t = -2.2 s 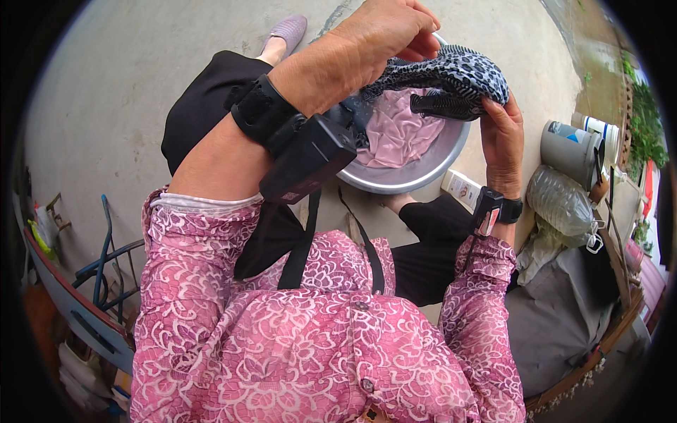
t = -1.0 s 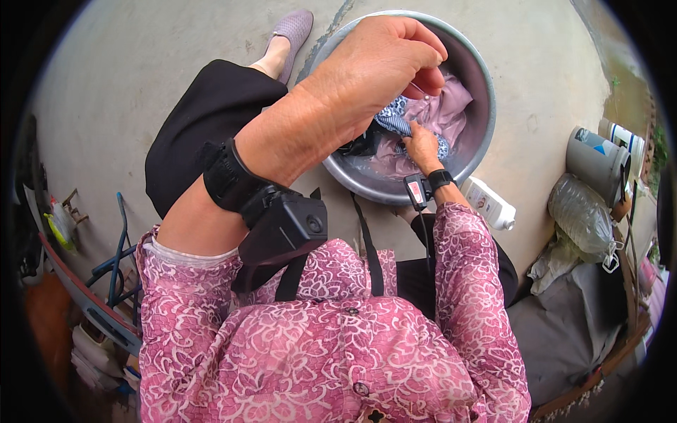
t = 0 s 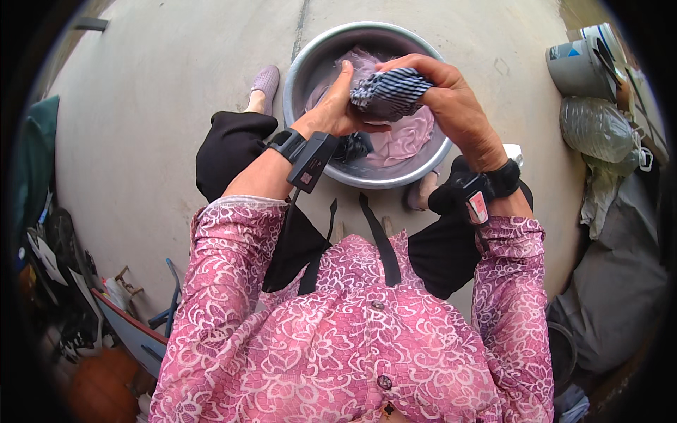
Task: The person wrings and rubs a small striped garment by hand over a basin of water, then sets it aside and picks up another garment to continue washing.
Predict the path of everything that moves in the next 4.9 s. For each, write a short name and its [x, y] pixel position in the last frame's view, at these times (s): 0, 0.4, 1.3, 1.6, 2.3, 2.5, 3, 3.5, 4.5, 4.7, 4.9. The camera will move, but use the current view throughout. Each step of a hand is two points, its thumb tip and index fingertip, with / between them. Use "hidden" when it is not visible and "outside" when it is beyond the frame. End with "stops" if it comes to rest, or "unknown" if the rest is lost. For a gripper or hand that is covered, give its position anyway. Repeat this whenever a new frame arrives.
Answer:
blue striped and leopard-print garment: [387, 93] [382, 87] [370, 88] [353, 94] [352, 89] [347, 81] [333, 90] [329, 97] [378, 118] [394, 130] [382, 127]
left hand: [348, 64]/[379, 84] [367, 74]/[382, 74] [352, 67]/[366, 67] [348, 59]/[363, 73] [346, 56]/[357, 67] [335, 65]/[350, 73] [329, 67]/[340, 72] [318, 72]/[330, 78] [351, 87]/[356, 87] [364, 90]/[368, 92] [355, 91]/[360, 94]
right hand: [407, 93]/[385, 76] [414, 77]/[399, 52] [377, 64]/[373, 64] [337, 109]/[352, 91] [331, 104]/[356, 76] [344, 81]/[356, 73] [365, 64]/[355, 76] [344, 86]/[348, 90] [376, 156]/[372, 135] [390, 157]/[381, 140] [400, 131]/[391, 114]

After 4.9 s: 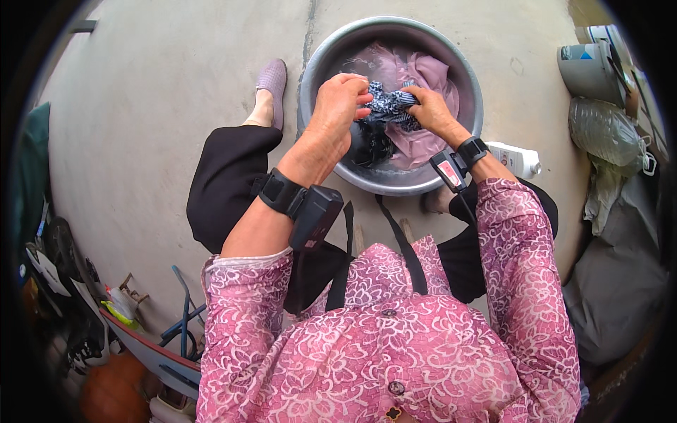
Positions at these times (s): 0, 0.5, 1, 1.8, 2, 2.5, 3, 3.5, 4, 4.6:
blue striped and leopard-print garment: [391, 106] [366, 90] [361, 84] [391, 80] [388, 81] [372, 92] [382, 85] [375, 76] [366, 79] [382, 94]
left hand: [367, 79]/[371, 81] [346, 46]/[376, 70] [371, 88]/[373, 85] [372, 106]/[372, 101] [363, 100]/[363, 87] [326, 42]/[377, 69] [356, 52]/[368, 53] [358, 52]/[364, 50] [354, 35]/[378, 46] [369, 59]/[369, 63]
right hand: [411, 111]/[401, 92] [385, 108]/[364, 82] [405, 69]/[395, 73] [384, 74]/[405, 53] [390, 65]/[408, 46] [390, 80]/[382, 61] [414, 60]/[405, 51] [380, 63]/[386, 57] [354, 96]/[370, 56] [390, 61]/[389, 61]

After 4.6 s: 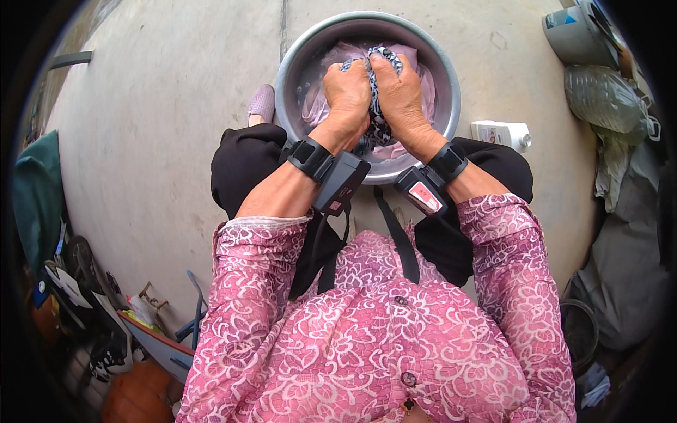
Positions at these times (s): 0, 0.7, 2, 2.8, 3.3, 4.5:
blue striped and leopard-print garment: [377, 93] [378, 87] [364, 87] [361, 82] [384, 73] [363, 78]
left hand: [361, 63]/[363, 68] [354, 72]/[369, 76] [327, 60]/[341, 53] [343, 53]/[352, 50] [366, 69]/[379, 51] [348, 54]/[368, 64]
right hand: [375, 58]/[378, 61] [380, 51]/[380, 56] [401, 104]/[396, 94] [387, 88]/[383, 73] [381, 56]/[392, 33] [349, 70]/[358, 64]

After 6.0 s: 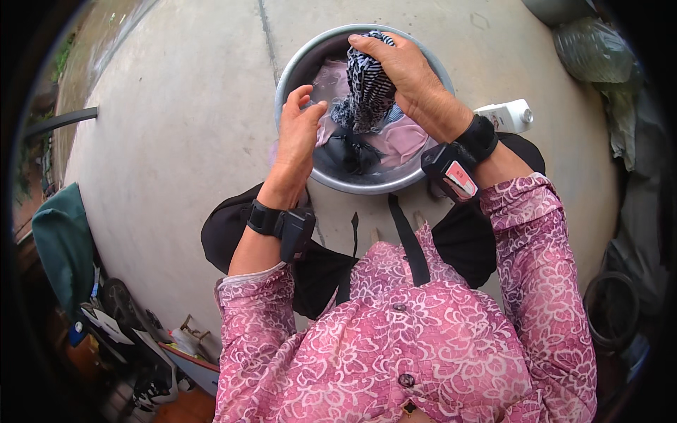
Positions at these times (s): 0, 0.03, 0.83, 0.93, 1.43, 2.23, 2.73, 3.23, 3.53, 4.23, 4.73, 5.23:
blue striped and leopard-print garment: [369, 85] [369, 82] [341, 119] [342, 124] [358, 117] [359, 90] [337, 107] [359, 103] [364, 92] [364, 113] [364, 115] [358, 103]
left hand: [328, 98]/[320, 89] [335, 101]/[319, 83] [353, 126]/[358, 119] [357, 133]/[362, 125] [366, 144]/[368, 113] [348, 105]/[357, 108] [347, 109]/[352, 98] [373, 133]/[376, 106] [387, 125]/[348, 81] [382, 136]/[384, 115] [368, 134]/[358, 115] [371, 116]/[353, 103]
right hand: [353, 41]/[351, 46] [352, 39]/[350, 44] [366, 133]/[322, 80] [357, 125]/[318, 87] [364, 115]/[352, 101] [382, 59]/[377, 54] [367, 90]/[361, 67] [362, 69]/[359, 61] [370, 66]/[367, 62] [350, 83]/[363, 81] [355, 83]/[361, 99] [346, 66]/[351, 80]

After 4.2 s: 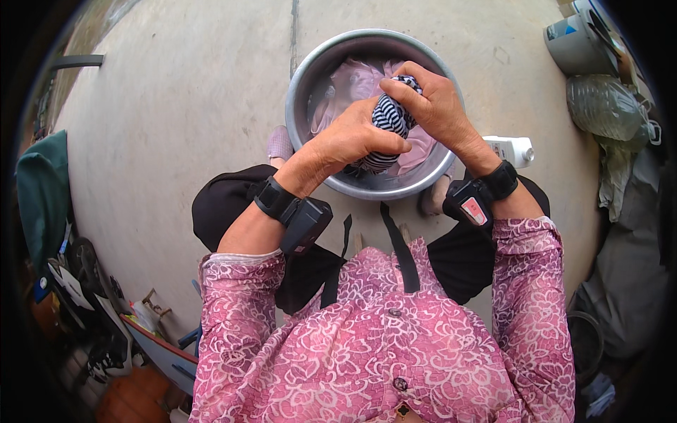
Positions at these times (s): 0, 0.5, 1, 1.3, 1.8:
blue striped and leopard-print garment: [390, 118] [383, 119] [383, 107] [366, 101] [375, 102]
left hand: [405, 144]/[407, 125] [383, 139]/[377, 119] [391, 123]/[375, 105] [386, 95]/[371, 86] [372, 83]/[371, 76]
right hand: [386, 86]/[394, 86] [384, 87]/[383, 104] [383, 68]/[380, 82] [380, 68]/[383, 64] [381, 101]/[390, 60]

